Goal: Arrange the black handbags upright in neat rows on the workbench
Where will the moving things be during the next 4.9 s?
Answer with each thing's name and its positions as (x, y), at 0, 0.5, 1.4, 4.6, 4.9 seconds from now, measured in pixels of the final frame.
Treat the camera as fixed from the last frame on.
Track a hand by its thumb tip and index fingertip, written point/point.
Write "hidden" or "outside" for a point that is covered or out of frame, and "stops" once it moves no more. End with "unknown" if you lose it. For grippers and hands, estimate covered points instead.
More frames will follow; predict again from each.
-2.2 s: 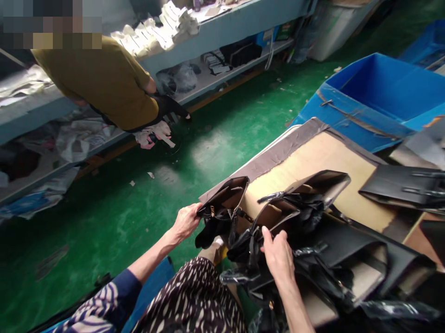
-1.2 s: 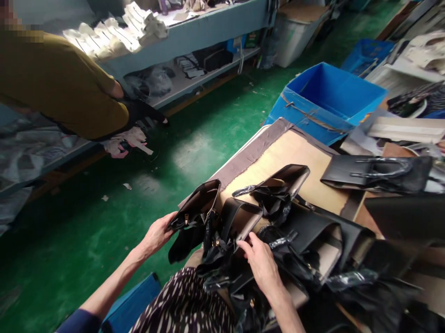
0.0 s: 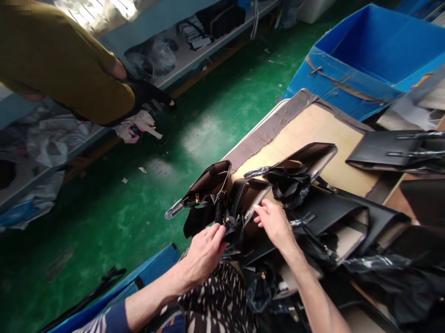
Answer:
black handbag with tan lining: (299, 172) (299, 172) (299, 172) (252, 148) (250, 150)
left hand: (223, 239)/(225, 232) (222, 238)/(227, 220) (225, 235)/(228, 222) (227, 240)/(232, 233) (202, 194)/(193, 180)

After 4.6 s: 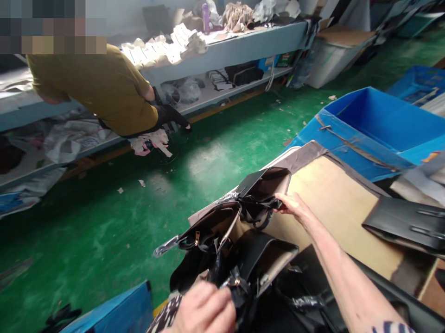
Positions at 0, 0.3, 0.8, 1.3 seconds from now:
black handbag with tan lining: (205, 242) (210, 240) (213, 237) (213, 237)
black handbag with tan lining: (263, 192) (261, 195) (253, 193) (255, 199)
left hand: (224, 313)/(230, 302) (202, 236)/(195, 214) (203, 241)/(200, 220) (203, 240)/(201, 224)
right hand: (271, 194)/(271, 199) (270, 195)/(269, 200) (256, 196)/(259, 203) (254, 206)/(259, 213)

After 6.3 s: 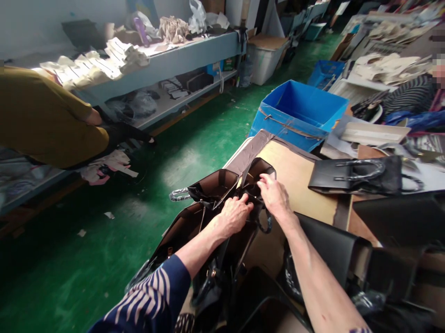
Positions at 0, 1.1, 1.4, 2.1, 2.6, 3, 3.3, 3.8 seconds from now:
black handbag with tan lining: (256, 190) (260, 197) stops
black handbag with tan lining: (330, 254) (330, 254) (330, 254) (330, 254) (330, 254) (330, 254) (332, 261) (292, 234)
left hand: (243, 214)/(251, 209) (238, 213)/(242, 212) (251, 220)/(250, 216) (245, 235)/(253, 217) (245, 233)/(259, 216) (247, 229)/(254, 211) (246, 229)/(254, 211) (256, 229)/(254, 212)

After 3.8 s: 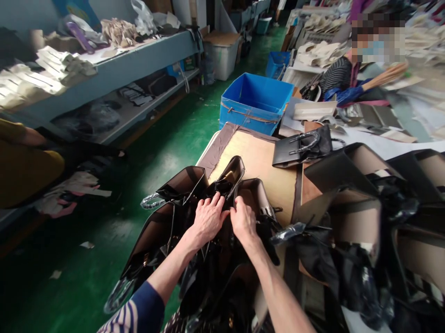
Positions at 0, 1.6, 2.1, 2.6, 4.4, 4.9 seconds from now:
black handbag with tan lining: (256, 208) (245, 209) stops
black handbag with tan lining: (341, 236) (322, 241) (300, 233) (281, 226) (288, 230) (288, 230)
black handbag with tan lining: (421, 268) (421, 268) (421, 268) (421, 268) outside outside
left hand: (225, 212)/(223, 198) (222, 214)/(220, 195) (225, 215)/(223, 197) (268, 259)/(281, 247) outside outside
right hand: (236, 205)/(238, 203) (348, 260)/(349, 277) unknown

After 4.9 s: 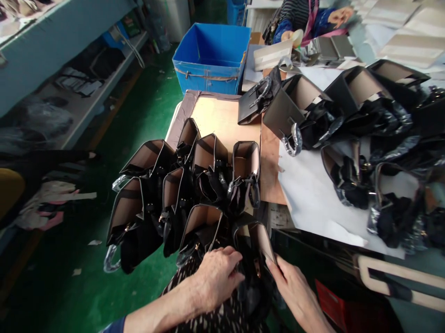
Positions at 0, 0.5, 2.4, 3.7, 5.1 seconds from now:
black handbag with tan lining: (252, 254) (247, 233) (265, 227) hidden (241, 221)
black handbag with tan lining: (296, 111) (296, 111) (296, 111) (296, 111) (327, 58)
left hand: (240, 276)/(244, 267) (238, 253)/(239, 240) (230, 231)/(239, 219) unknown

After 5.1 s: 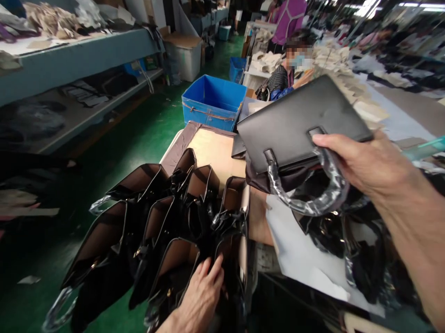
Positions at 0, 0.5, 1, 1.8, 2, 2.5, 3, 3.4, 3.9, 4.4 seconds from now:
black handbag with tan lining: (229, 264) (225, 272) (224, 273) (222, 265) (223, 263) (223, 260) (223, 260) (225, 261) (226, 266) (222, 260)
black handbag with tan lining: (302, 134) (295, 246) outside (270, 310) (260, 295) (258, 286) (263, 289) (266, 291) (265, 294) hidden
left hand: (212, 285)/(222, 270) (209, 286)/(222, 272) (207, 278)/(217, 271) (204, 279)/(216, 270) (210, 281)/(221, 276) (209, 283)/(221, 273) (221, 295)/(222, 275) (223, 303)/(221, 280) (222, 311)/(221, 288) (223, 299)/(224, 274)

